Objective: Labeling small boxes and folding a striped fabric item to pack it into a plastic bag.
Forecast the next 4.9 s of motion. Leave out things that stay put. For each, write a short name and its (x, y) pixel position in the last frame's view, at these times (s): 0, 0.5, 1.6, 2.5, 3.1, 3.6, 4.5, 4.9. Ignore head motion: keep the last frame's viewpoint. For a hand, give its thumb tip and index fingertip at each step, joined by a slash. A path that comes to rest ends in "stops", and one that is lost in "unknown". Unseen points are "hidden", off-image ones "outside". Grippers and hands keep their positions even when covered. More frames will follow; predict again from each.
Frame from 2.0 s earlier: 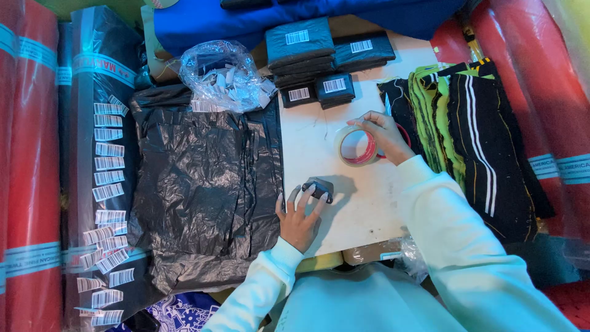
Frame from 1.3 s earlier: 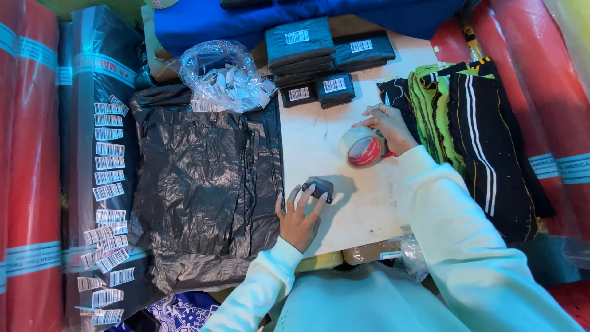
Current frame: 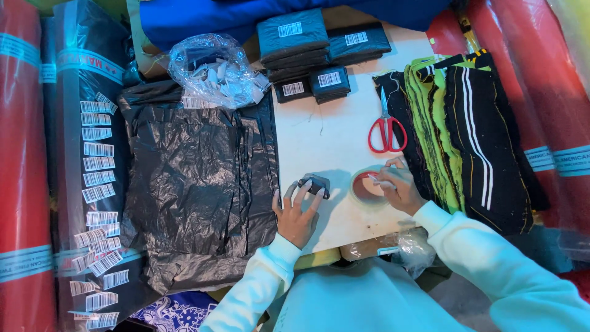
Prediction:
clear tape roll with red core: (370, 185) (356, 157) (349, 145) stops
red-handled scissors: (386, 124) (386, 124) (386, 124) (386, 124) (386, 124) (401, 153) (405, 168) (406, 168)
right hand: (378, 185)/(383, 190) (376, 110)/(360, 126) (365, 157)/(369, 148) (365, 181)/(362, 161) (379, 138)/(389, 124) (395, 173)/(397, 155) (402, 170)/(404, 179) (399, 171)/(407, 179)

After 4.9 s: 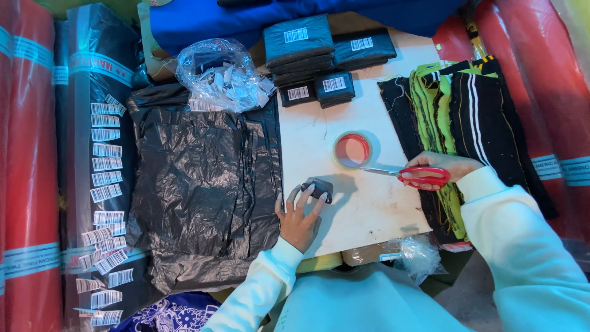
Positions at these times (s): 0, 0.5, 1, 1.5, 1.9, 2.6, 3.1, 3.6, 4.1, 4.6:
red-handled scissors: (407, 174) (403, 152) (399, 164) (398, 170) (399, 173) (392, 168) stops
right hand: (401, 176)/(409, 184) (403, 160)/(405, 144) (393, 173)/(394, 164) (388, 180)/(396, 175) (387, 179)/(399, 180) (393, 178)/(403, 162) (377, 143)/(376, 137) (376, 141)/(371, 142) (329, 175)/(331, 178) (317, 186)/(322, 189)

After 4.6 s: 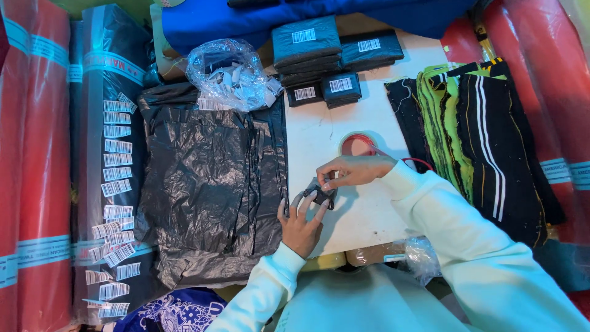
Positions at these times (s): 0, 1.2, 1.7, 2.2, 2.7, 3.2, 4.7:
left hand: (317, 219)/(328, 202) (317, 220)/(326, 205) (319, 219)/(329, 204) (321, 219)/(331, 204) (322, 219)/(334, 203) (318, 208)/(332, 200) (319, 209)/(316, 190)
right hand: (321, 187)/(326, 190) (323, 190)/(321, 186) (342, 205)/(328, 183) (326, 207)/(315, 193) (328, 190)/(321, 200) (327, 191)/(327, 200) (326, 209)/(322, 193)

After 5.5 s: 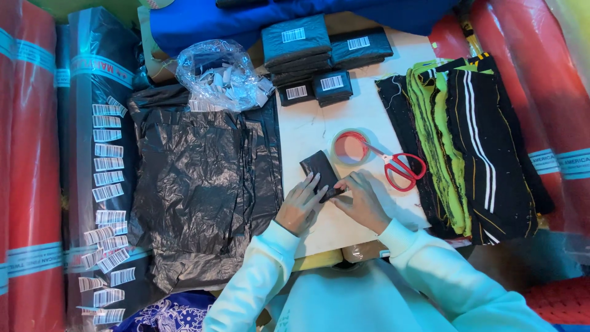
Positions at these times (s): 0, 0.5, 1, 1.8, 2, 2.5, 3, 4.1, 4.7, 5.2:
left hand: (312, 202)/(328, 186) (314, 205)/(328, 188) (326, 210)/(328, 200) (325, 200)/(323, 202) (322, 201)/(309, 199) (322, 199)/(310, 190) (324, 199)/(306, 185) (318, 195)/(299, 181) stops

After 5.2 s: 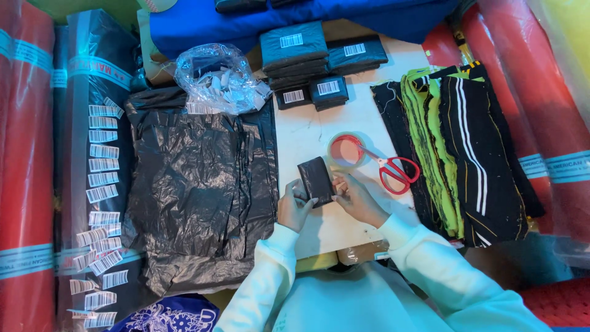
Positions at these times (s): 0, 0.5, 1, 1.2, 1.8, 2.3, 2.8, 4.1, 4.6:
small black plastic-wrapped package: (316, 182) (319, 197) (317, 194) (317, 194) (323, 199) stops
white barcode label: (101, 193) (101, 193) (101, 193) (101, 193) (101, 193) (103, 194) (124, 184) (329, 196) (325, 197)
left hand: (314, 199)/(296, 182) (286, 193)/(294, 172) (320, 204)/(309, 176) (321, 205)/(307, 175) (139, 199)/(140, 200) (110, 194)/(121, 194) (134, 184)/(140, 185) (328, 211)/(310, 180) (328, 215)/(306, 175)
right hand: (335, 196)/(333, 180) (333, 209)/(331, 202) (323, 204)/(313, 185) (324, 204)/(313, 185) (333, 208)/(322, 190) (333, 207)/(322, 189) (332, 207)/(321, 189) (335, 186)/(330, 192) (326, 189)/(331, 193)

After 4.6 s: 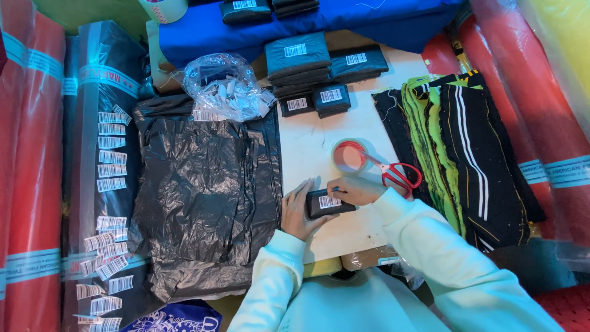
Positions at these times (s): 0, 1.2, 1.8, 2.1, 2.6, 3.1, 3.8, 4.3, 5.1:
small black plastic-wrapped package: (330, 202) (330, 201) (330, 203) (330, 201) (331, 200) (329, 200) (330, 200) (331, 201) (366, 67)
white barcode label: (329, 201) (329, 200) (329, 201) (329, 201) (331, 200) (329, 200) (329, 200) (329, 201) (365, 65)
left hand: (332, 219)/(310, 180) (314, 196)/(299, 174) (322, 201)/(300, 174) (320, 202)/(303, 177) (324, 204)/(323, 182) (323, 205)/(317, 182) (333, 227)/(326, 198) (331, 223)/(310, 196) (333, 214)/(306, 186)
right hand: (330, 194)/(335, 198) (329, 190)/(334, 197) (326, 192)/(337, 196) (331, 188)/(344, 192) (337, 227)/(328, 202) (347, 232)/(341, 199) (348, 226)/(344, 192) (351, 217)/(351, 202) (385, 66)/(391, 69)

